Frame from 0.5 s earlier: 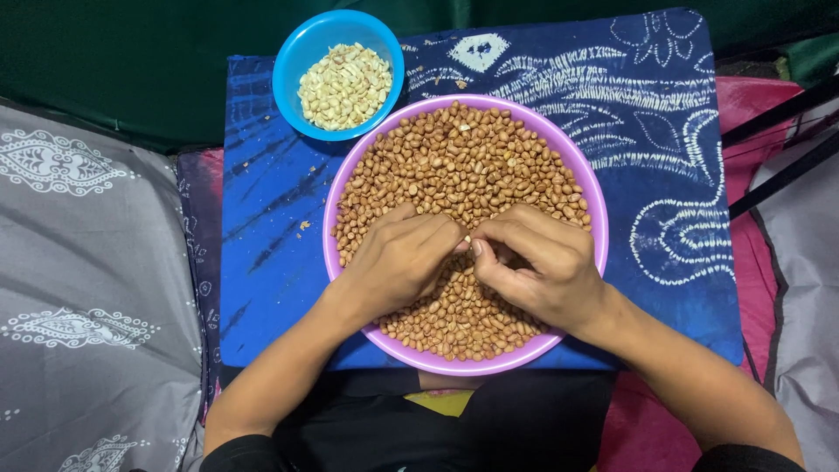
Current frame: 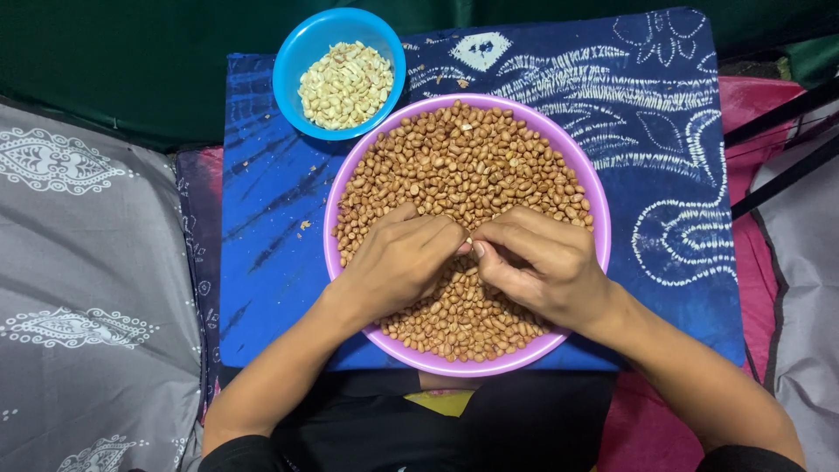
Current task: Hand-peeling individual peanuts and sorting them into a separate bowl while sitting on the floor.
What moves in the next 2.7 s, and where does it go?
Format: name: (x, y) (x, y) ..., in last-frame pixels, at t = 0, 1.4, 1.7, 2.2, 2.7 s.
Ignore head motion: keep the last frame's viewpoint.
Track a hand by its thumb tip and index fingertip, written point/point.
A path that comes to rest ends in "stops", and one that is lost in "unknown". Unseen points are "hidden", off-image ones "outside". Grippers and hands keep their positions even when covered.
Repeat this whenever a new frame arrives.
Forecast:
left hand: (463, 239)/(460, 244) (465, 241)/(460, 249) (463, 239)/(465, 246) (461, 247)/(463, 253) (476, 265)/(471, 254)

